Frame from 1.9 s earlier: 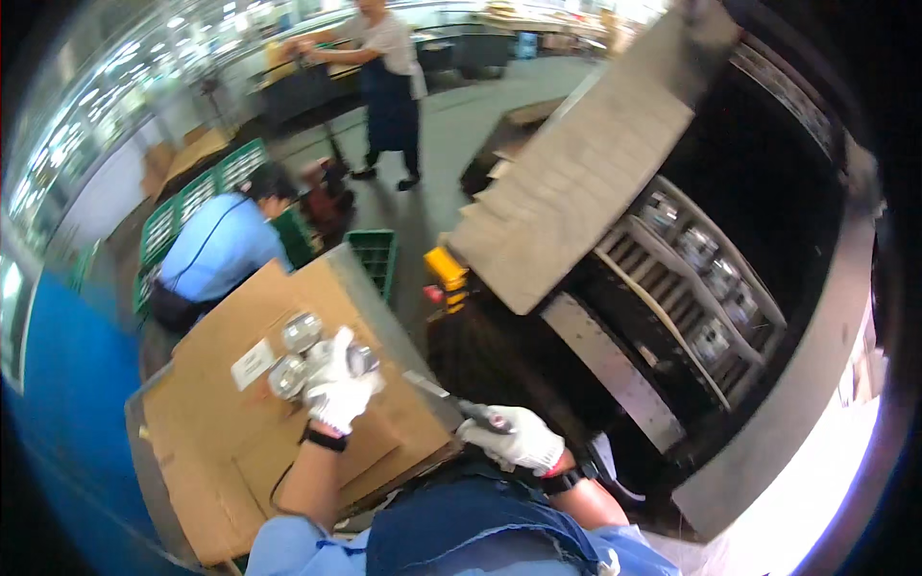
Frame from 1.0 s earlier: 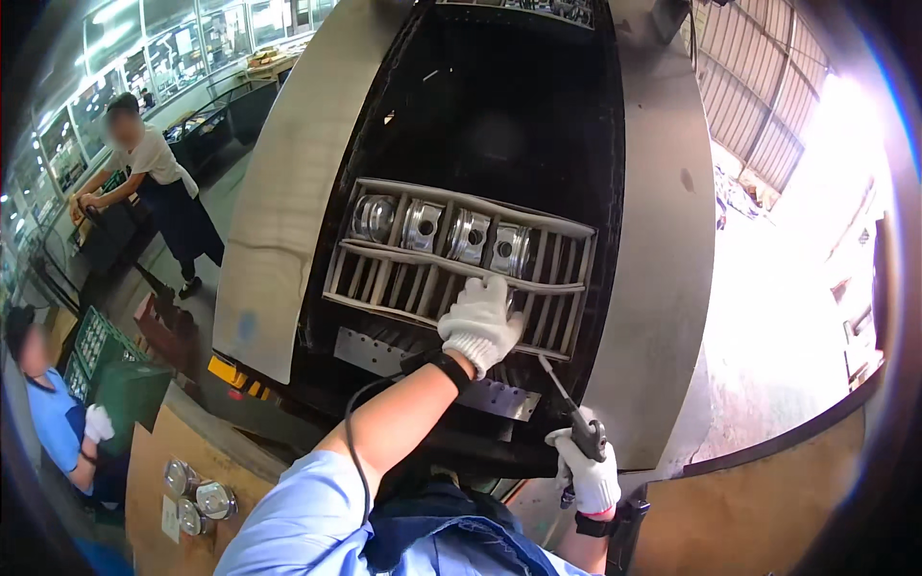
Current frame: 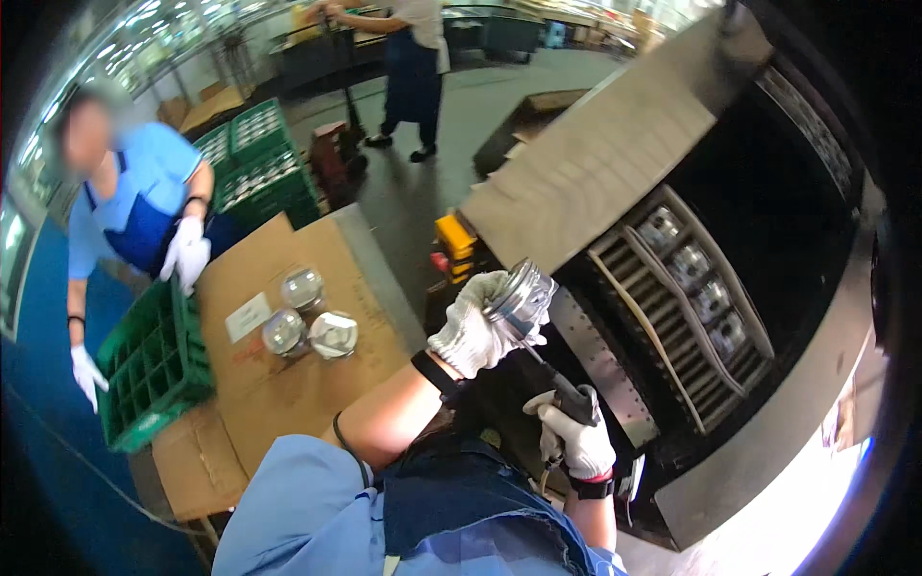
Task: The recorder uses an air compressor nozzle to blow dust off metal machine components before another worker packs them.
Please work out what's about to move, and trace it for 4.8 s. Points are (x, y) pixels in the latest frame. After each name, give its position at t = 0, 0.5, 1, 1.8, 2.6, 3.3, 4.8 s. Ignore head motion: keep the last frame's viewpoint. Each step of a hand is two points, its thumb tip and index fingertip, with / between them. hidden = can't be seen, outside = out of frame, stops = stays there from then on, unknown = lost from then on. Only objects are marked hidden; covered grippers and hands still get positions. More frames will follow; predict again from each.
air blow gun: (569, 396) (472, 398) (728, 422) (704, 442) (630, 379) (615, 381) (648, 378)
metal piston: (520, 300) (295, 298) (295, 329) (295, 329) (295, 329) hidden hidden
metal piston: (710, 300) (710, 300) (710, 300) (707, 295) (613, 267) (332, 263) hidden
metal piston: (728, 334) (728, 334) (728, 334) (728, 334) (728, 334) (728, 334) (607, 272)
left hand: (493, 275)/(533, 283) (264, 298)/(272, 284) (232, 325)/(221, 325) (702, 306)/(686, 287) (603, 284)/(594, 259) (347, 282)/(321, 239) (583, 251)/(618, 263)
right hand: (541, 410)/(532, 411) (453, 419)/(450, 415) (708, 418)/(703, 418) (687, 439)/(681, 435) (603, 393)/(595, 390) (599, 403)/(590, 398) (625, 390)/(613, 390)

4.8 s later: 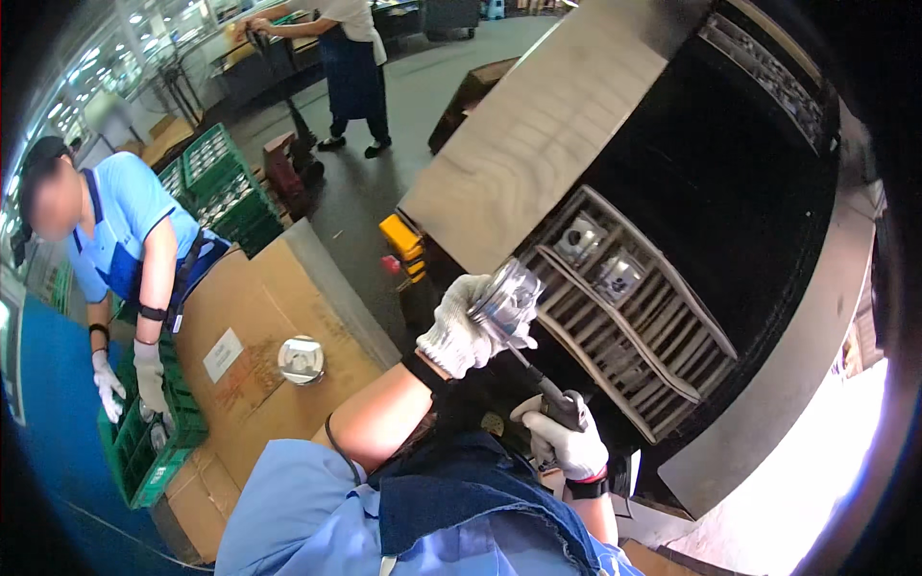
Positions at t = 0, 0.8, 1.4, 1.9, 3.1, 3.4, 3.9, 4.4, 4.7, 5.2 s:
air blow gun: (558, 403) (667, 412) (652, 396) (626, 371) (650, 365) (652, 375) (631, 342) (628, 337) (622, 335) (612, 315)
metal piston: (506, 301) (268, 321) hidden hidden hidden hidden hidden hidden hidden hidden
metal piston: (617, 278) (617, 278) (610, 281) (597, 272) (296, 350) (296, 350) hidden hidden hidden hidden
metal piston: (579, 240) (579, 240) (579, 240) (579, 240) (569, 247) (568, 255) (529, 256) (546, 254) (541, 257) (467, 274)
left hand: (482, 280)/(521, 288) (263, 315)/(255, 300) (588, 295)/(591, 280) (579, 295)/(578, 278) (571, 277)/(553, 230) (566, 270)/(555, 237) (496, 233)/(520, 235) (515, 225)/(534, 231) (530, 232)/(551, 231) (447, 264)/(449, 259)
right hand: (530, 417)/(521, 415) (643, 418)/(637, 415) (633, 400)/(626, 398) (604, 380)/(597, 378) (629, 377)/(624, 377) (634, 386)/(628, 384) (613, 361)/(603, 364) (602, 358)/(591, 360) (605, 354)/(592, 359) (588, 353)/(577, 352)

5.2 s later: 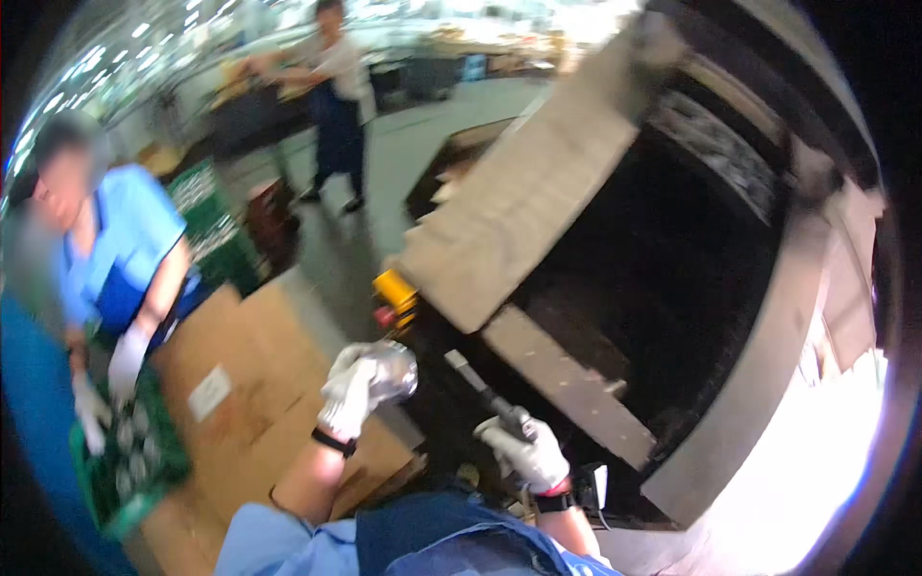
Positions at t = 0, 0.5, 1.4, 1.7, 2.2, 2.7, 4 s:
air blow gun: (507, 415) (363, 448) (795, 303) (785, 206) (735, 150) (792, 254) (796, 268)
metal piston: (389, 370) (265, 427) hidden hidden hidden hidden hidden
metal piston: hidden hidden (720, 160) (720, 160) (720, 160) (720, 160) (716, 187)
left hand: (371, 362)/(375, 356) (253, 419)/(258, 413) (423, 327)/(404, 283) (527, 283)/(521, 231) (514, 275)/(513, 231) (563, 230)/(554, 213) (701, 171)/(708, 173)
right hand: (480, 446)/(473, 443) (365, 472)/(363, 467) (779, 310)/(778, 312) (766, 204)/(766, 227) (725, 145)/(730, 167) (783, 257)/(780, 274) (784, 270)/(779, 284)

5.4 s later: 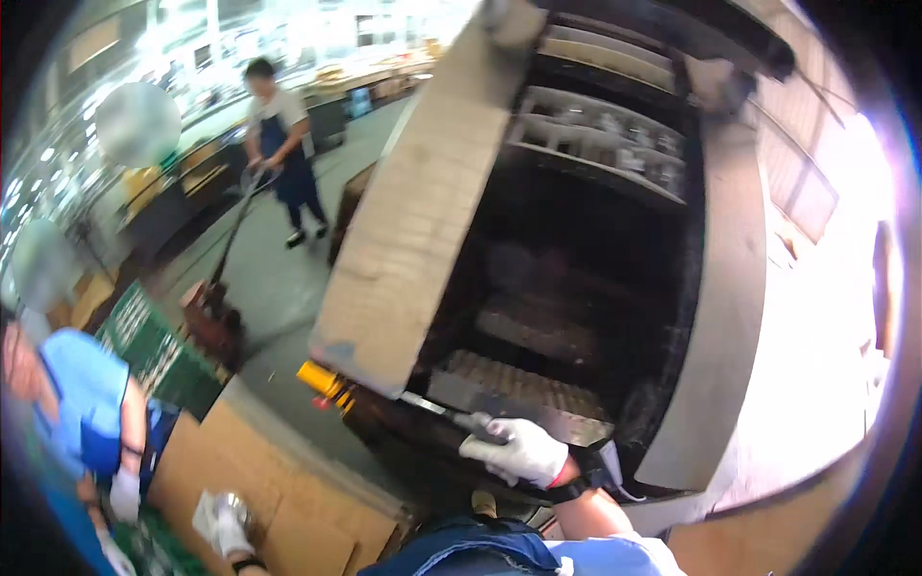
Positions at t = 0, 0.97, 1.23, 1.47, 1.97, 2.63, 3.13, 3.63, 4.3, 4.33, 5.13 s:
air blow gun: (480, 426) (697, 362) (704, 353) (672, 343) (625, 391) (468, 499) (392, 501) (703, 370) (701, 376) (704, 374) (606, 396)
metal piston: (631, 163) (630, 162) (627, 171) (615, 239) (558, 296) (316, 440) (243, 504) hidden hidden hidden hidden
metal piston: (668, 179) (668, 179) (668, 179) (668, 179) (668, 179) (668, 179) (668, 179) (668, 179) (664, 187) (664, 189) (468, 322)
left hand: (220, 495)/(219, 490) (617, 161)/(615, 158) (605, 166)/(610, 163) (593, 239)/(602, 226) (545, 307)/(532, 276) (318, 430)/(307, 398) (260, 500)/(222, 481) (558, 274)/(544, 234) (672, 187)/(659, 178) (672, 188)/(663, 179) (469, 334)/(453, 290)
right hand: (469, 448)/(466, 431) (682, 372)/(679, 378) (687, 363)/(683, 364) (654, 349)/(649, 358) (600, 406)/(595, 413) (464, 524)/(463, 521) (394, 524)/(398, 514) (687, 385)/(687, 391) (684, 384)/(681, 389) (687, 381)/(684, 386) (583, 425)/(570, 433)

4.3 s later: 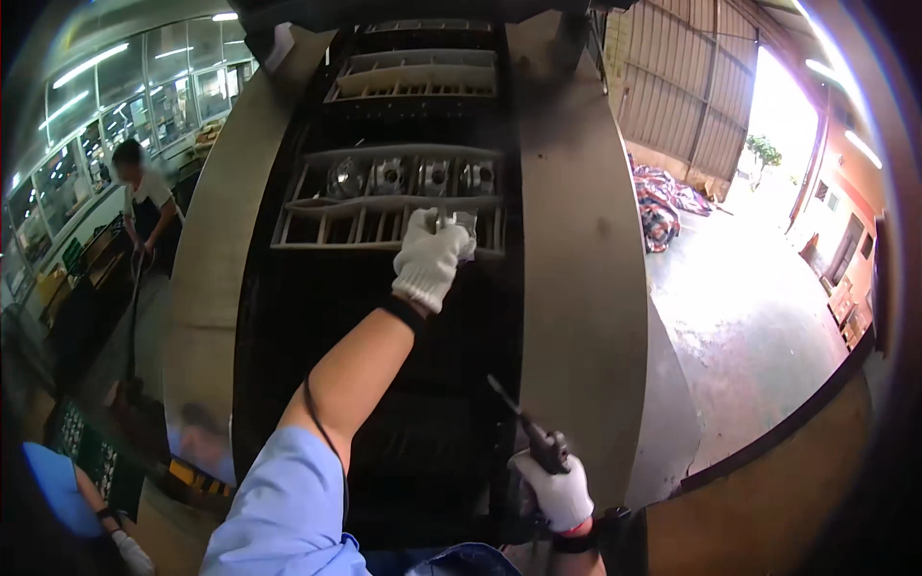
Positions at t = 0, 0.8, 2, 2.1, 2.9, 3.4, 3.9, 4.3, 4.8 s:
air blow gun: (545, 444) (379, 505) (519, 447) (558, 442) (542, 456) (399, 456) (336, 507) outside (527, 358)
metal piston: (457, 232) (234, 451) hidden hidden hidden hidden hidden hidden hidden
metal piston: (347, 177) (347, 177) (347, 177) (347, 177) (313, 186) (321, 370) (196, 457) (175, 552) hidden
left hand: (461, 230)/(452, 220) (245, 457)/(210, 430) (164, 482)/(142, 471) (193, 408)/(165, 383) (310, 185)/(294, 168) (278, 357)/(326, 353) (175, 465)/(177, 437) (173, 559)/(156, 539) (135, 527)/(119, 517)
right hand: (517, 458)/(518, 462) (362, 532)/(358, 536) (488, 459)/(482, 460) (533, 453)/(522, 456) (516, 469)/(507, 465) (373, 473)/(373, 477) (318, 534)/(325, 537) outside (493, 373)/(498, 379)

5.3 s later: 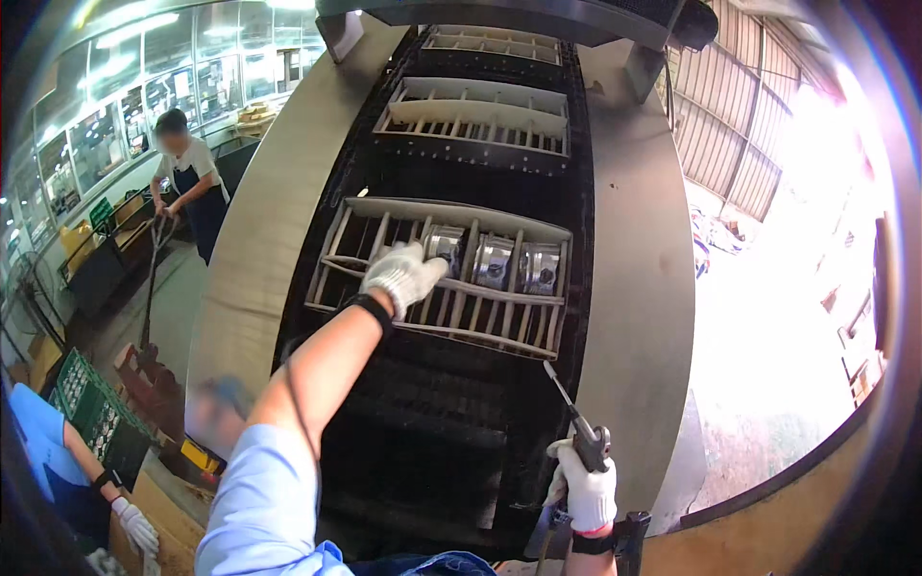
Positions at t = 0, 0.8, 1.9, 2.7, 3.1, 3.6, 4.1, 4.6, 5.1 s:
air blow gun: (588, 441) (414, 478) (302, 549) (605, 417) (552, 433) (435, 462) (341, 488) (268, 535) (408, 441)
metal piston: (444, 251) (306, 403) outside hidden hidden hidden hidden hidden hidden
metal piston: (493, 261) (493, 261) (493, 261) (498, 256) (443, 311) (310, 385) (218, 434) (164, 526) hidden
left hand: (439, 262)/(411, 250) (308, 407)/(305, 375) (196, 568)/(161, 552) (497, 268)/(469, 265) (428, 327)/(434, 292) (312, 404)/(311, 403) (219, 445)/(213, 417) (168, 520)/(158, 502) (186, 547)/(147, 529)
right hand: (560, 451)/(554, 453) (387, 495)/(388, 492) (300, 567)/(308, 560) (578, 428)/(572, 430) (520, 445)/(513, 445) (397, 486)/(398, 484) (322, 518)/(331, 519) (274, 565)/(280, 563) (387, 471)/(387, 471)

